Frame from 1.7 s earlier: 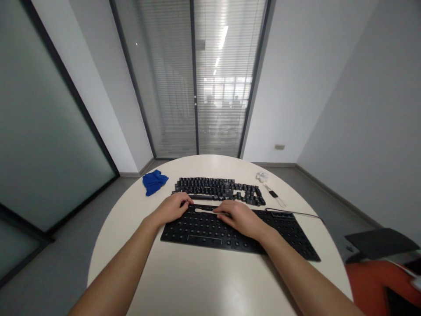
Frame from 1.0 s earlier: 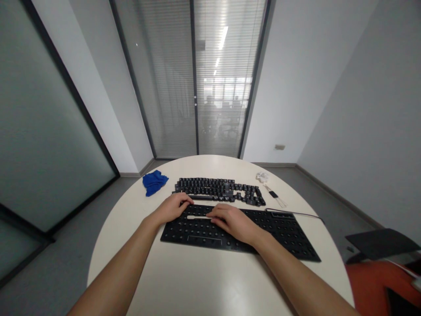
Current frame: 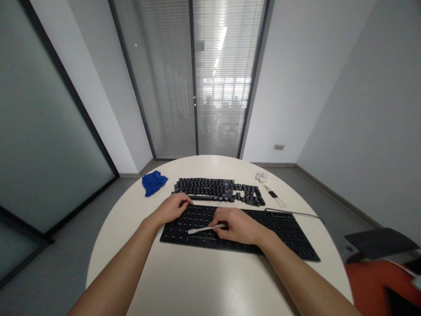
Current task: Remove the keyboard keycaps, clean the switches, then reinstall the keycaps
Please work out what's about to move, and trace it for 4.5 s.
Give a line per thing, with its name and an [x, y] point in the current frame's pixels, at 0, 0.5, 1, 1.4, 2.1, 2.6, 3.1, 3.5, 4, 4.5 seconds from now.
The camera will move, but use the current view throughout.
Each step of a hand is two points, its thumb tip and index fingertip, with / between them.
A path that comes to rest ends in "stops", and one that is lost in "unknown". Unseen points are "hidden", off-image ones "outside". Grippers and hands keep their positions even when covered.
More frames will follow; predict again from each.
small white cleaning brush: [205, 228] [224, 205] [214, 226] [215, 229] [211, 224] [215, 219] [215, 220] [208, 230] [223, 211] [208, 238]
left hand: [188, 203]/[193, 206] [188, 203]/[193, 205] [190, 205]/[194, 206] [198, 208]/[195, 212] [192, 203]/[192, 206] [191, 201]/[191, 204] [193, 207]/[194, 207] stops
right hand: [218, 229]/[211, 229] [232, 209]/[228, 208] [228, 230]/[221, 229] [230, 232]/[224, 232] [224, 228]/[219, 226] [226, 220]/[221, 220] [226, 223]/[220, 223] [222, 232]/[215, 232] [233, 215]/[230, 215] [223, 240]/[216, 241]

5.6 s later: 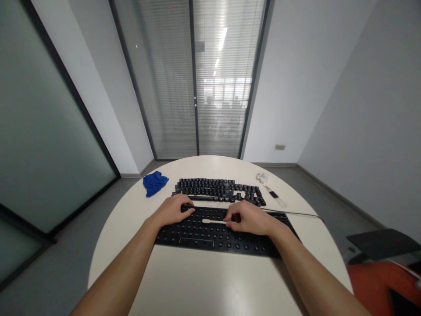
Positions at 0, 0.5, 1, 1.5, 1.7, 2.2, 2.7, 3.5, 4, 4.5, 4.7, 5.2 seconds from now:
small white cleaning brush: [218, 222] [212, 233] [227, 213] [228, 211] [228, 211] [223, 210] [226, 209] [226, 209] [228, 212] [218, 226] [212, 234] [221, 228]
right hand: [230, 226]/[226, 225] [226, 235]/[221, 235] [238, 217]/[236, 218] [239, 215]/[237, 216] [239, 216]/[237, 216] [231, 215]/[229, 215] [234, 213]/[232, 213] [237, 213]/[234, 213] [240, 215]/[237, 214] [232, 231]/[228, 229] [227, 238]/[222, 236] [236, 231]/[232, 229]

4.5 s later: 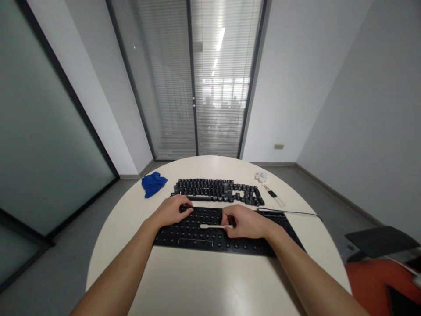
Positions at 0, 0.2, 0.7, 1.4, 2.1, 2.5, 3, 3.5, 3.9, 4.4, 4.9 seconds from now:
small white cleaning brush: [216, 226] [210, 235] [220, 228] [223, 224] [226, 215] [225, 213] [230, 209] [229, 210] [229, 210] [228, 213] [227, 215]
right hand: [230, 232]/[226, 229] [225, 239]/[221, 236] [235, 231]/[230, 230] [237, 227]/[232, 226] [239, 220]/[235, 219] [238, 218]/[234, 217] [241, 215]/[237, 214] [241, 216]/[237, 215] [240, 216]/[237, 215] [241, 219]/[238, 217] [241, 221]/[238, 219]

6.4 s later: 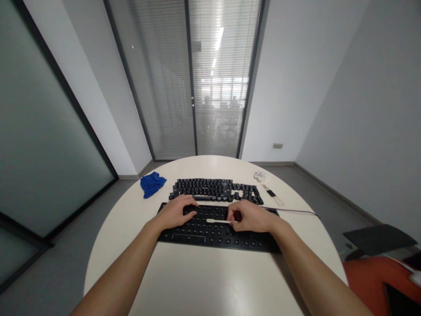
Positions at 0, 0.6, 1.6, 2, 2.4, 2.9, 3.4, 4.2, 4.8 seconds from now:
small white cleaning brush: [222, 221] [218, 225] [220, 228] [221, 232] [220, 234] [226, 215] [228, 209] [218, 224] [226, 209]
black keyboard base without keycaps: [218, 227] [218, 227] [218, 228] [215, 227] [214, 227] [214, 227] [214, 227] [211, 227] [208, 228]
left hand: [195, 212]/[198, 207] [195, 212]/[199, 208] [194, 213]/[198, 207] [189, 212]/[194, 206] [188, 211]/[194, 206] [188, 212]/[194, 207] [188, 211]/[194, 207] [185, 212]/[191, 207] [198, 216]/[203, 207]
right hand: [236, 225]/[232, 225] [231, 228]/[227, 227] [234, 230]/[229, 231] [237, 233]/[231, 234] [234, 233]/[229, 234] [240, 220]/[236, 219] [239, 214]/[237, 214] [231, 228]/[227, 227] [238, 216]/[233, 215]

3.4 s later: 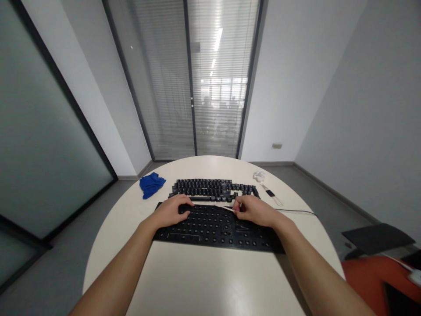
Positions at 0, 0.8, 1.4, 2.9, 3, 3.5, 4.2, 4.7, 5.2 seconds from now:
small white cleaning brush: [228, 209] [218, 224] [226, 209] [229, 209] [229, 209] [229, 216] [219, 237] [217, 239] [222, 242]
black keyboard base without keycaps: [214, 227] [211, 228] [208, 228] [206, 228] [206, 228] [206, 228] [206, 228] [205, 228] [203, 230]
left hand: [188, 211]/[193, 207] [185, 212]/[191, 207] [198, 217]/[203, 207] [195, 214]/[202, 208] stops
right hand: [239, 214]/[237, 214] [231, 228]/[227, 227] [238, 216]/[233, 215] [240, 214]/[232, 212] [240, 214]/[232, 212] [242, 220]/[235, 219] [235, 239]/[226, 239] [234, 240]/[224, 241] [240, 245]/[228, 248]

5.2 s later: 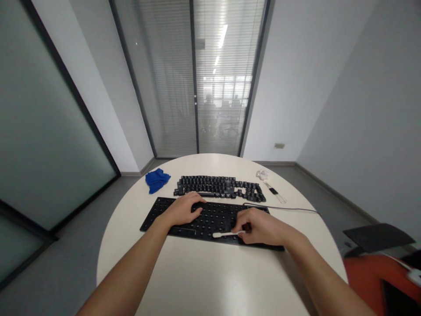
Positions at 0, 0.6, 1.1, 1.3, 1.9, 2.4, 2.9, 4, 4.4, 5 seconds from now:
small white cleaning brush: [229, 233] [235, 218] [236, 220] [238, 213] [244, 209] [245, 217] [245, 208] [249, 209] [248, 218] [232, 229]
right hand: [246, 237]/[235, 240] [247, 222]/[239, 222] [247, 223]/[239, 223] [249, 217]/[242, 217] [254, 215]/[248, 213] [258, 222]/[251, 222] [256, 215]/[251, 214] [261, 216]/[255, 216] [261, 223]/[256, 223] [248, 233]/[240, 233]

